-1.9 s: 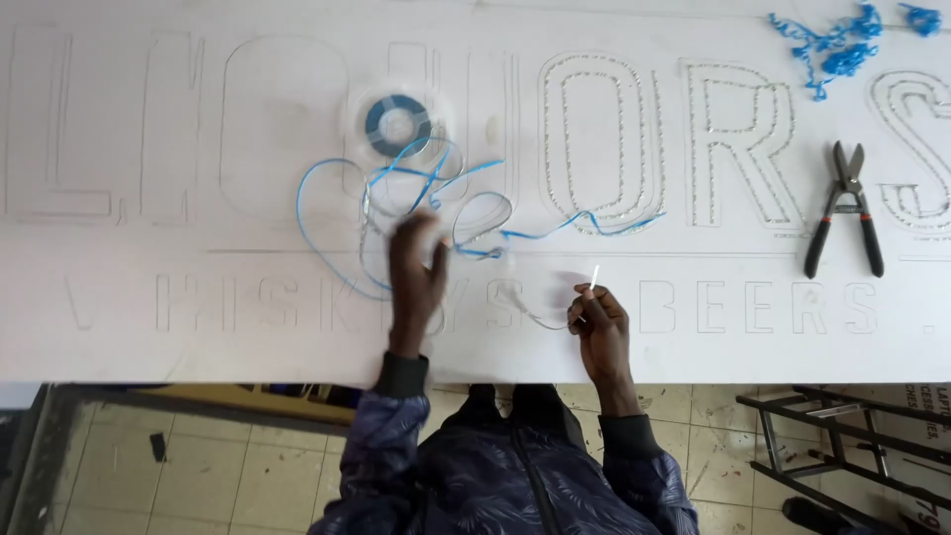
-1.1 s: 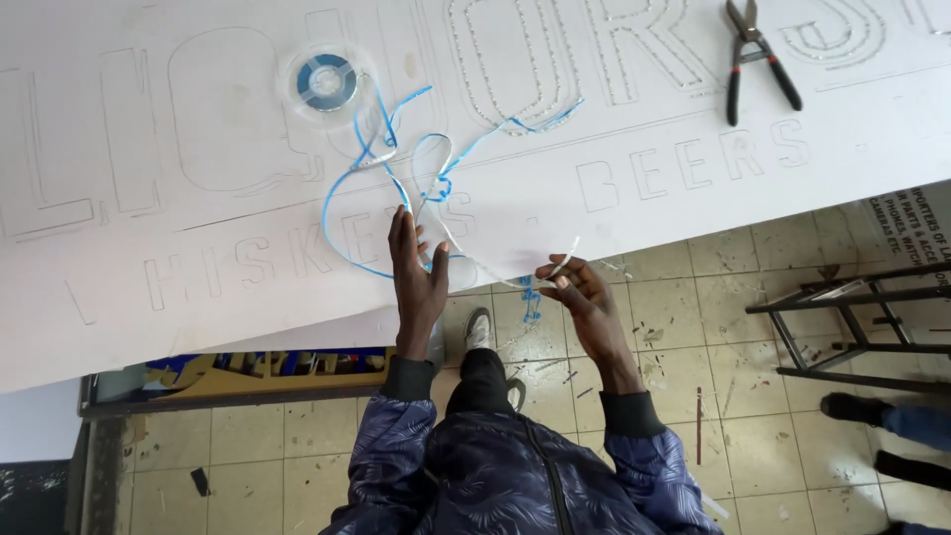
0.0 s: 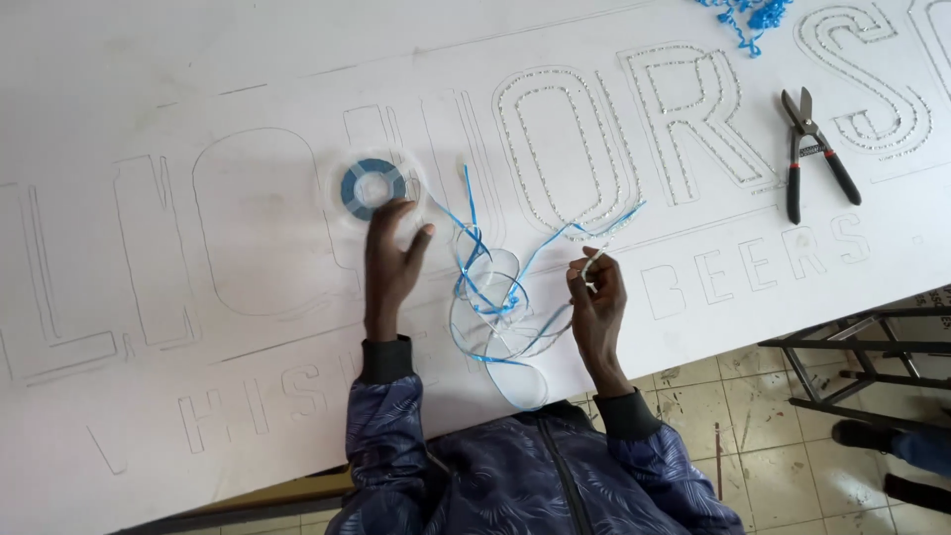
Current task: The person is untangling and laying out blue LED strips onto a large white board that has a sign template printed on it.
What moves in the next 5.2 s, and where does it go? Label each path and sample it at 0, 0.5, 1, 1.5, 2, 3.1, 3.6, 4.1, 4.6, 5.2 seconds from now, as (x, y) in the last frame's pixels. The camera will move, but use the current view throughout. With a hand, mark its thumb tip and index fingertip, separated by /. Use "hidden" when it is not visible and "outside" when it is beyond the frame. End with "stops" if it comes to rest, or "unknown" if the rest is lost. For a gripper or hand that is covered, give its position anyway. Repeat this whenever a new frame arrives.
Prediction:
clear plastic LED strip reel: (373, 189) (397, 206) (461, 280) (502, 315) (289, 284) (437, 225) (428, 217) (453, 228) (408, 224) (287, 240)
white LED strip with blue backing: (498, 297) (497, 292) (528, 325) (544, 334) (549, 283) (577, 292) (566, 297) (601, 295) (580, 294) (576, 296)
left hand: (430, 224)/(415, 202) (402, 215)/(346, 162) (459, 285)/(423, 231) (502, 307)/(473, 255) (294, 303)/(290, 299) (443, 246)/(428, 236) (443, 241)/(428, 235) (464, 252)/(454, 245) (393, 248)/(364, 238) (264, 248)/(230, 249)
right hand: (572, 271)/(587, 250) (497, 284)/(505, 263) (529, 268)/(535, 240) (562, 274)/(578, 249) (686, 237)/(716, 227) (515, 281)/(524, 254) (620, 258)/(643, 240) (517, 270)/(527, 253) (695, 251)/(720, 246) (651, 253)/(658, 244)

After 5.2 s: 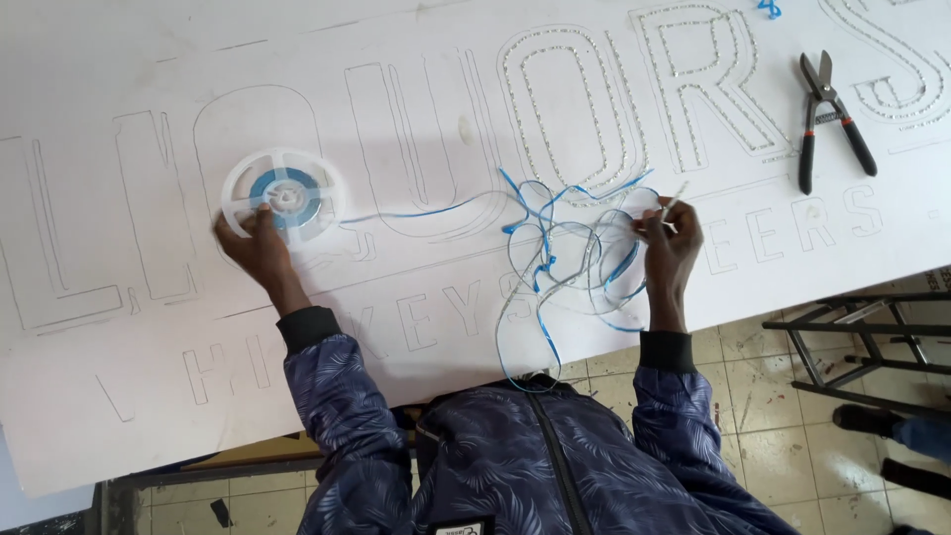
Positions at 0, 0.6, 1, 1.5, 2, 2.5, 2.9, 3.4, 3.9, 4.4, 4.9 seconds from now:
white LED strip with blue backing: (572, 256) (570, 260) (568, 260) (583, 266) (617, 267) (624, 266) (607, 265) (616, 258) (573, 271) (563, 262) (580, 260)
left hand: (260, 203)/(227, 204) (542, 225)/(541, 196) (483, 245)/(477, 227) (428, 278)/(422, 252) (644, 203)/(638, 182) (614, 265)/(608, 242) (569, 289)/(562, 284) (551, 269)/(543, 271) (418, 247)/(376, 240) (420, 241)/(408, 233) (450, 254)/(446, 246)
right hand: (648, 212)/(656, 202) (594, 221)/(593, 213) (647, 229)/(643, 219) (696, 226)/(705, 203) (686, 264)/(689, 230) (599, 286)/(586, 266) (570, 311)/(553, 302) (571, 291)/(559, 251) (573, 256)/(568, 253) (571, 224)/(579, 184) (477, 263)/(467, 248)

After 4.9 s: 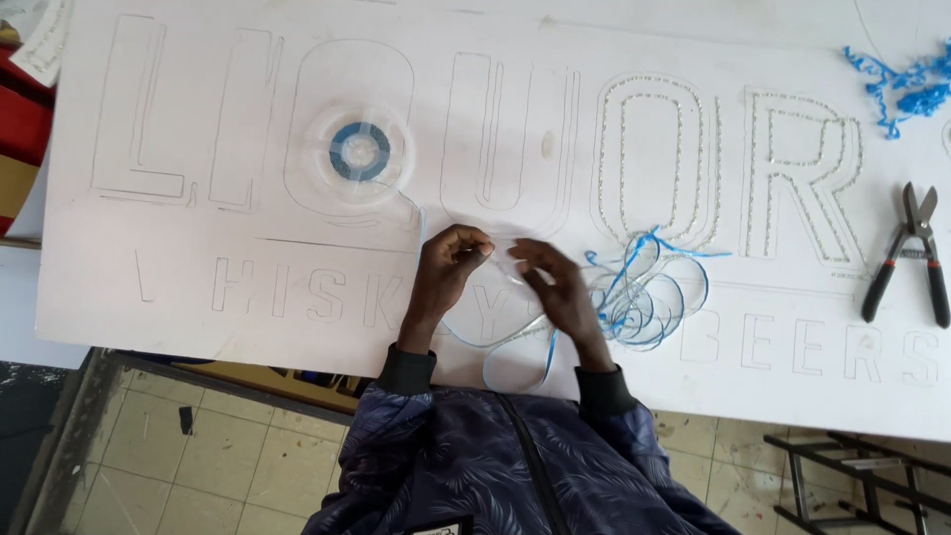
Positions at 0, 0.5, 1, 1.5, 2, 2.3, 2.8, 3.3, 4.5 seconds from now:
left hand: (492, 248)/(491, 239) (485, 248)/(484, 235) (438, 231)/(438, 222) (525, 276)/(531, 274) (513, 273)/(518, 270) (505, 267)/(509, 261) (511, 274)/(519, 268) (502, 273)/(503, 248) (504, 275)/(508, 259)
right hand: (515, 266)/(509, 249) (526, 286)/(523, 276) (527, 294)/(522, 285) (540, 285)/(539, 265) (524, 297)/(518, 283) (524, 292)/(521, 278) (519, 297)/(515, 281) (512, 301)/(503, 278) (504, 304)/(499, 279)

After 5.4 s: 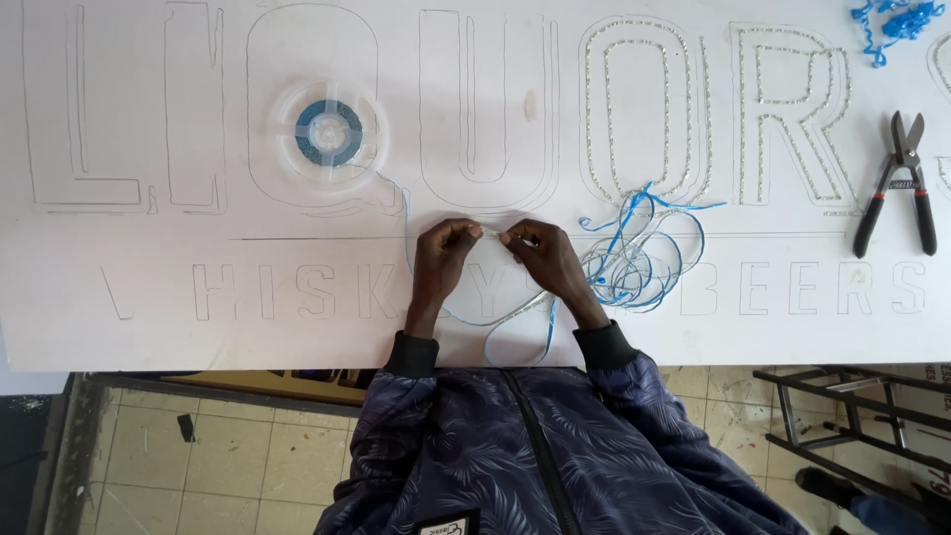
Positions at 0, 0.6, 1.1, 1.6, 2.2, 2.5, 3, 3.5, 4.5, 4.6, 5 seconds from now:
white LED strip with blue backing: (614, 267) (617, 267) (617, 263) (618, 264) (620, 264) (618, 267) (637, 263) (631, 241) (631, 241) (632, 240) (636, 234)
left hand: (478, 227)/(481, 225) (458, 219)/(459, 206) (456, 214)/(457, 210) (456, 213)/(457, 211) (458, 214)/(458, 211) (481, 209)/(483, 208) (536, 144)/(524, 129) (555, 23)/(556, 20) (543, 23)/outside (541, 21)/(547, 14) (533, 23)/(546, 19)
right hand: (501, 236)/(505, 244) (503, 227)/(504, 234) (494, 221)/(498, 231) (501, 218)/(504, 229) (505, 215)/(503, 222) (507, 218)/(504, 222) (545, 184)/(536, 176) (556, 96)/(560, 66) (546, 97)/(548, 69) stops

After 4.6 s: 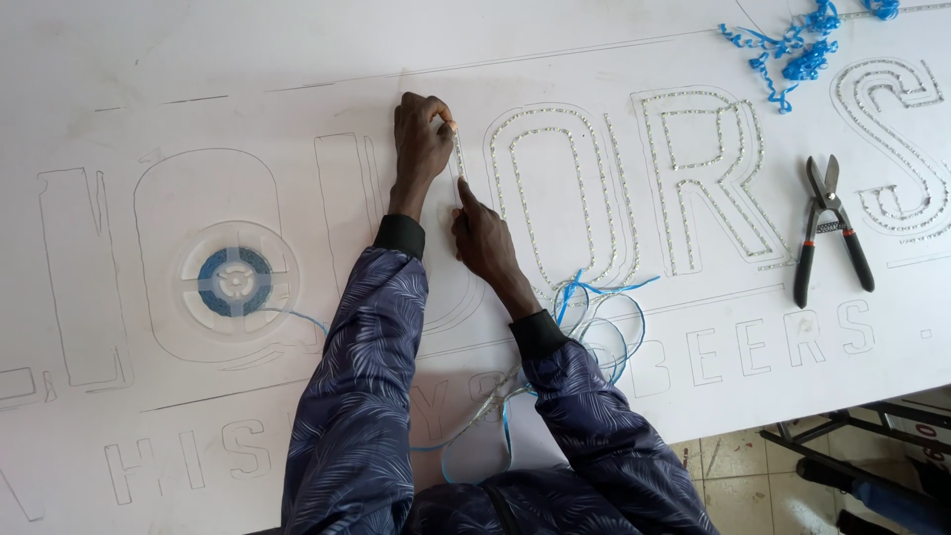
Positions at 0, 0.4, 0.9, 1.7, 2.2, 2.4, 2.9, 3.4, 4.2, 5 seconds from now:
white LED strip with blue backing: (575, 340) (579, 333) (577, 339) (578, 334) (576, 336) (580, 337) (579, 341) (566, 350) (568, 353) (567, 359)
left hand: (446, 126)/(448, 123) (438, 129)/(449, 126) (440, 128)/(453, 125) (459, 132)/(456, 125) (464, 141)/(456, 122) (468, 158)/(461, 130) (471, 208)/(461, 173) (467, 209)/(460, 173) (471, 220)/(458, 180) (474, 270)/(459, 220)
right hand: (460, 213)/(459, 177) (466, 213)/(459, 179) (467, 217)/(465, 200) (474, 221)/(467, 204) (474, 225)/(466, 206) (473, 228)/(466, 208) (469, 254)/(469, 221) (480, 279)/(472, 248) (480, 289)/(472, 252) (480, 320)/(475, 285)

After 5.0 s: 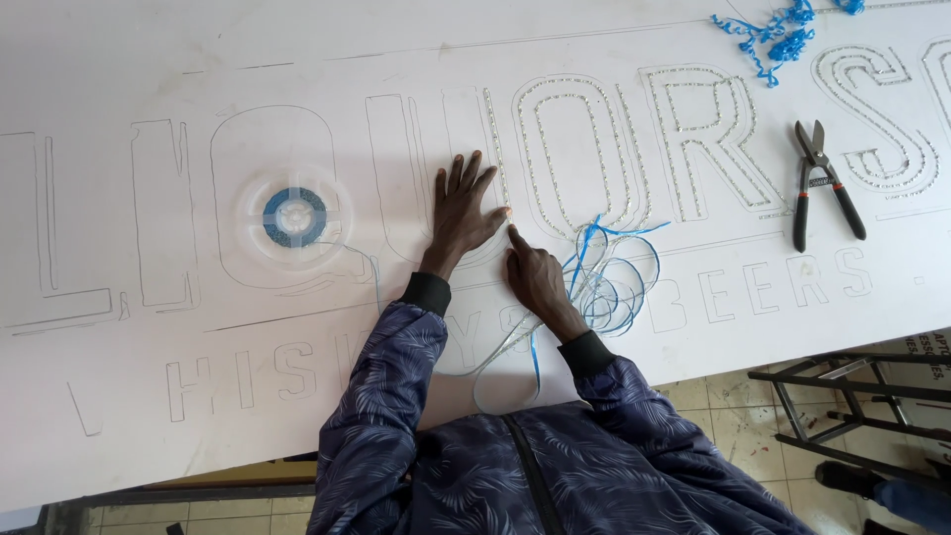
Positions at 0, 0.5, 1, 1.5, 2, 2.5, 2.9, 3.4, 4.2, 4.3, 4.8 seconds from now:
white LED strip with blue backing: (594, 290) (595, 291) (588, 299) (597, 288) (593, 287) (585, 289) (584, 294) (579, 291) (561, 296) stops
left hand: (509, 211)/(494, 168) (510, 227)/(499, 192) (515, 267)/(512, 260) (510, 273)/(511, 265) (487, 272)/(491, 266) (482, 269)/(483, 262) (481, 265)/(481, 264) (475, 281)/(475, 287) (439, 272)/(435, 282) (437, 272)/(431, 280) (432, 267)/(423, 273)
right hand: (514, 254)/(510, 224) (511, 267)/(512, 232) (514, 304)/(507, 270) (530, 245)/(512, 227) (530, 253)/(513, 231) (524, 263)/(506, 233) (526, 272)/(502, 244) (524, 282)/(496, 252) (510, 287)/(488, 254) (511, 289)/(487, 253) (507, 296)/(480, 262)

